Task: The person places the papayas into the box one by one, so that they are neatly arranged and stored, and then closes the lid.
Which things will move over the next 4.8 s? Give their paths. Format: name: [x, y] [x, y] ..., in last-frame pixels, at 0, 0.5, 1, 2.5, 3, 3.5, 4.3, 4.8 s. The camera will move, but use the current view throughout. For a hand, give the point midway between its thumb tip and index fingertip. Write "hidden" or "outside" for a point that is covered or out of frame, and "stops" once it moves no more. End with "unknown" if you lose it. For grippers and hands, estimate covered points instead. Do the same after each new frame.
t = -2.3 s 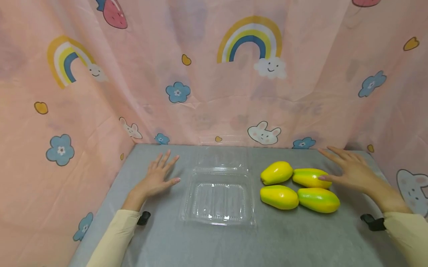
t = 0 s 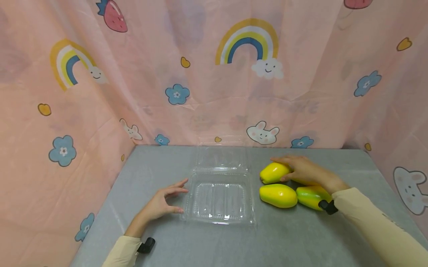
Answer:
yellow-green papaya: [276, 173] [275, 172] [276, 172] [272, 166] [264, 167] [260, 167] [247, 169] [239, 172]
right hand: [280, 168] [280, 169] [282, 168] [278, 164] [271, 166] [267, 167] [255, 169] [247, 171]

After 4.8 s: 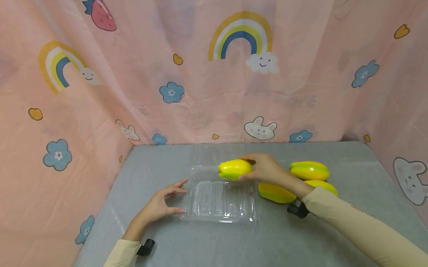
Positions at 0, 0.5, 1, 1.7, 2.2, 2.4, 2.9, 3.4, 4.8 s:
yellow-green papaya: [236, 169] [229, 171] [220, 173] [210, 175] [205, 176] [204, 178] [204, 180] stops
right hand: [245, 168] [238, 170] [229, 172] [220, 174] [214, 177] [213, 178] [213, 181] stops

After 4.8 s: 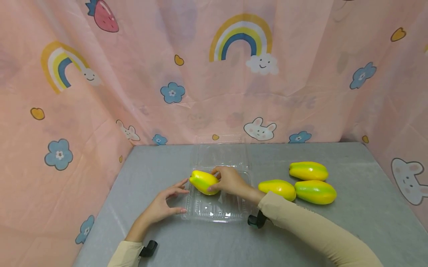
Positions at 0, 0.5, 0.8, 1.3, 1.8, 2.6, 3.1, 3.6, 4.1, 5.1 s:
right hand: [215, 182] [217, 182] [217, 182] [218, 181] [223, 178] [248, 168] [268, 170] [281, 179] [283, 185] [283, 187]

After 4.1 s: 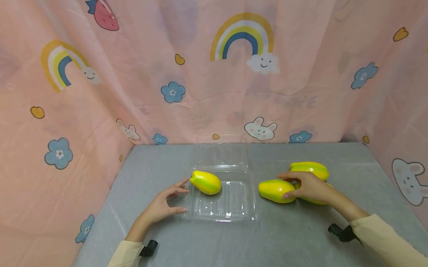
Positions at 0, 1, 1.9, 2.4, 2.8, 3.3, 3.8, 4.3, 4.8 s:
yellow-green papaya: [278, 191] [277, 191] [277, 188] [278, 182] [273, 177] [265, 173] [253, 172] [244, 171] [237, 172]
right hand: [284, 185] [284, 187] [285, 185] [286, 179] [281, 174] [273, 170] [262, 168] [253, 168] [247, 170]

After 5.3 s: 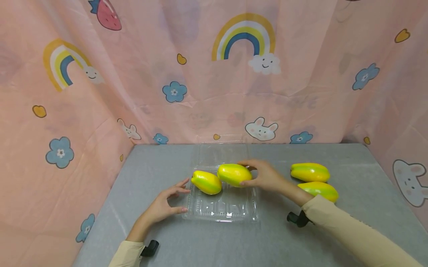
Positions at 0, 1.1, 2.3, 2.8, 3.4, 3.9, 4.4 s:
right hand: [244, 173] [244, 176] [242, 180] [243, 181] [243, 182] [243, 182] [246, 179]

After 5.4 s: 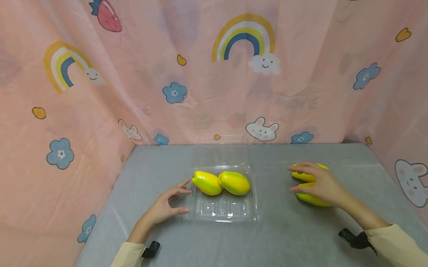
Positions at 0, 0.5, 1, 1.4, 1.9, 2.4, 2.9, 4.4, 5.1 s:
papaya with a green stripe: [315, 196] [315, 196] [315, 196] [315, 196] [317, 194] [317, 195] [319, 196] [282, 190] [252, 189]
right hand: [294, 178] [322, 182] [331, 188] [331, 190] [328, 189] [326, 188] [327, 191] [294, 187] [263, 186]

